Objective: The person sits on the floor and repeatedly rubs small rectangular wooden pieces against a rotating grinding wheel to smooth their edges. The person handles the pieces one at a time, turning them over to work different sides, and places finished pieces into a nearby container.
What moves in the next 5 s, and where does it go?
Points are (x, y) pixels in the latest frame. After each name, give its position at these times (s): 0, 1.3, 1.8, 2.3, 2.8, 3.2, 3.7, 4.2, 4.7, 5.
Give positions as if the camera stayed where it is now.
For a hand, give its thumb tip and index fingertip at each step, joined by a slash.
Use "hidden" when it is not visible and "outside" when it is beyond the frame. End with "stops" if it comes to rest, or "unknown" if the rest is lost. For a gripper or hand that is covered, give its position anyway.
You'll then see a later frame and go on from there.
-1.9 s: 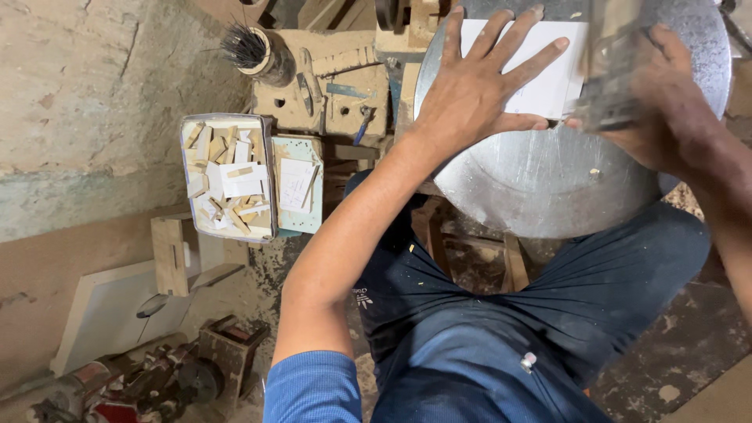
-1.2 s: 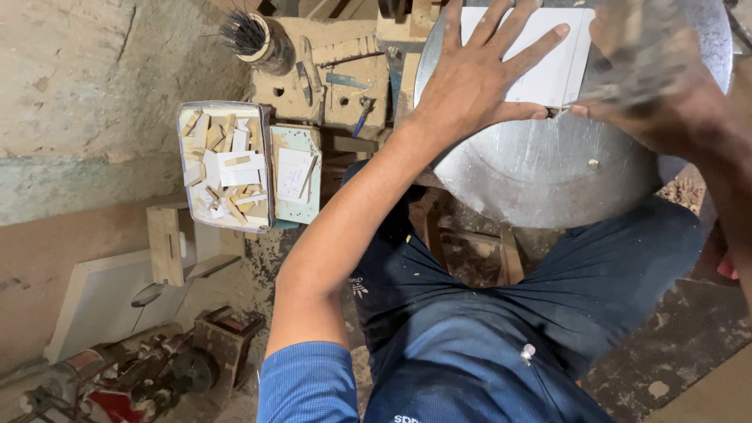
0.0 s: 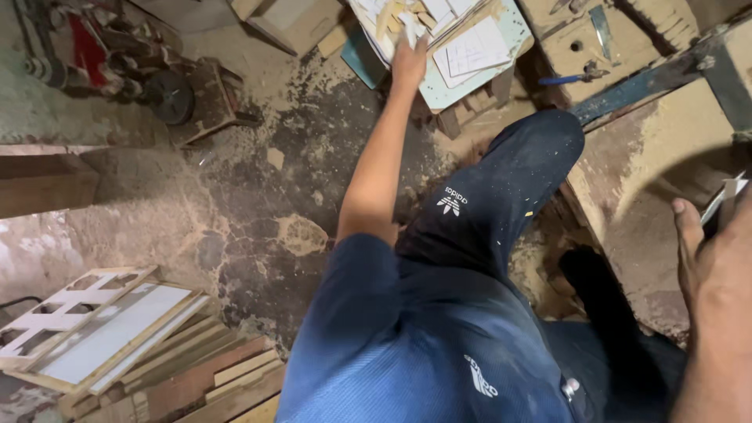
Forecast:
white rectangular board with a pencil line: hidden (713, 245) (724, 242) (725, 241) (727, 238) (740, 238) (733, 234) (738, 233) (742, 231) (739, 227)
thin white offcut strip: (409, 28) (442, 25) stops
left hand: (433, 39)/(414, 26) (652, 264)/outside (659, 262)/outside (658, 259)/outside (660, 258)/outside (675, 259)/outside (669, 253)/outside (671, 252)/outside (668, 250)/outside (664, 247)/outside

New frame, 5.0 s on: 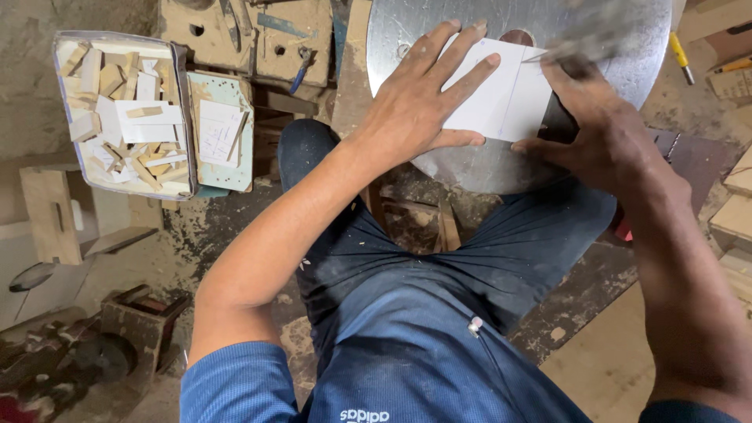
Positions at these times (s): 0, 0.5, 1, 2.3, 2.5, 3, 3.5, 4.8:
white rectangular board with a pencil line: (496, 90) (500, 89) (498, 83) (504, 67) (503, 65) (504, 58) (503, 66) (503, 51)
left hand: (476, 147)/(494, 57) (479, 147)/(500, 55) (481, 143)/(499, 49) (484, 125)/(507, 34) (484, 125)/(507, 33) (484, 121)/(505, 26) (488, 126)/(510, 35) (486, 118)/(514, 31)
right hand: (521, 151)/(542, 62) (524, 149)/(543, 64) (523, 144)/(544, 66) (526, 136)/(552, 56) (524, 134)/(558, 45) (529, 126)/(565, 39) (531, 130)/(560, 46) (529, 125)/(544, 91)

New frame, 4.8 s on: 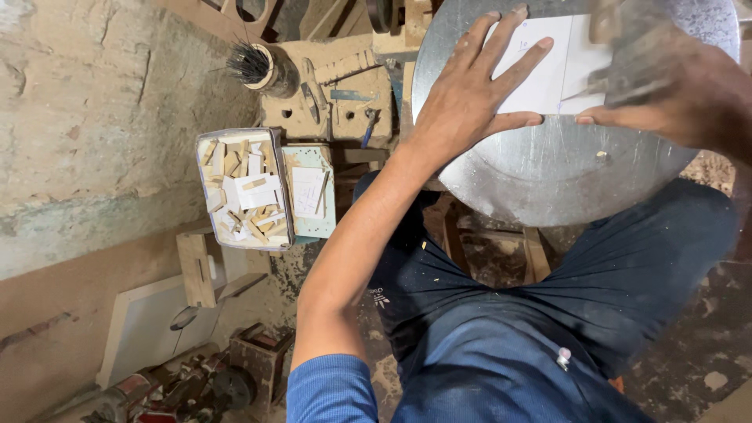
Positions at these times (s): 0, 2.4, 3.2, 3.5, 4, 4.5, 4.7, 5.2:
white rectangular board with a pencil line: (548, 66) (539, 67) (342, 153) (260, 222) (262, 210) stops
white wooden piece with blue handwriting: (309, 192) (309, 192) (309, 192) (309, 192) (309, 192) (534, 172) (545, 168) (549, 166)
left hand: (540, 129)/(551, 46) (548, 124)/(561, 41) (377, 171)/(331, 163) (274, 212)/(240, 221) (320, 197)/(292, 188) (497, 221)/(470, 174) (525, 209)/(519, 162) (541, 218)/(558, 169)
right hand: (590, 128)/(602, 93) (624, 116)/(649, 28) (545, 239)/(559, 201) (570, 237)/(592, 200) (566, 220)/(584, 188) (551, 221)/(552, 206) (569, 205)/(574, 179) (557, 234)/(556, 222)

